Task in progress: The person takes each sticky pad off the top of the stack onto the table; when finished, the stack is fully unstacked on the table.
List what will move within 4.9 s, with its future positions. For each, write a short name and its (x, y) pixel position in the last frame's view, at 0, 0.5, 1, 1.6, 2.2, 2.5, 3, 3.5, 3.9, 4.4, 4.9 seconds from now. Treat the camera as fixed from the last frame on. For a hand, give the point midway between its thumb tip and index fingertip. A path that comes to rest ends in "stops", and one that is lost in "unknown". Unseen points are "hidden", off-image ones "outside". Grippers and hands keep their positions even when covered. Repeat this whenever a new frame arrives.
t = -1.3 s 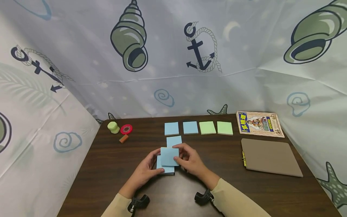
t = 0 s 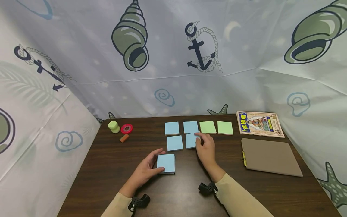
blue sticky pad: (166, 163) (166, 163) (166, 163) (166, 163) (166, 163) (166, 163) (166, 163) (166, 162) (167, 162) (169, 159) (177, 157)
right hand: (191, 136) (188, 138) (188, 139) (189, 137) (180, 141) (173, 149) (165, 161) (164, 163) (165, 162) (167, 157) (175, 149)

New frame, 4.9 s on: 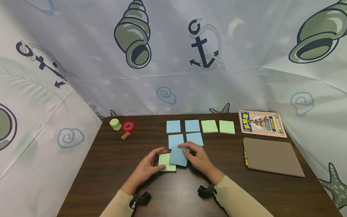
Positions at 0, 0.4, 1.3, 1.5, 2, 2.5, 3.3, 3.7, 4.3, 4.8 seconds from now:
blue sticky pad: (179, 156) (196, 146) (213, 138) stops
green sticky pad: (166, 162) (166, 162) (166, 162) (166, 162) (166, 162) (166, 162) (166, 162) (166, 162) (166, 162) (173, 162)
right hand: (176, 148) (195, 141) (210, 136) (208, 136) (207, 139) (208, 137) (183, 148) (170, 163) (168, 164) (172, 160)

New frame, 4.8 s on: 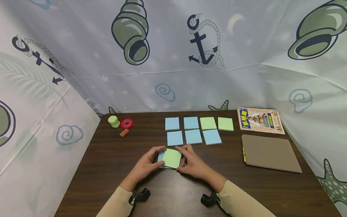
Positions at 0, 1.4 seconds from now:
green sticky pad: (172, 159) (190, 153)
right hand: (171, 157) (187, 145)

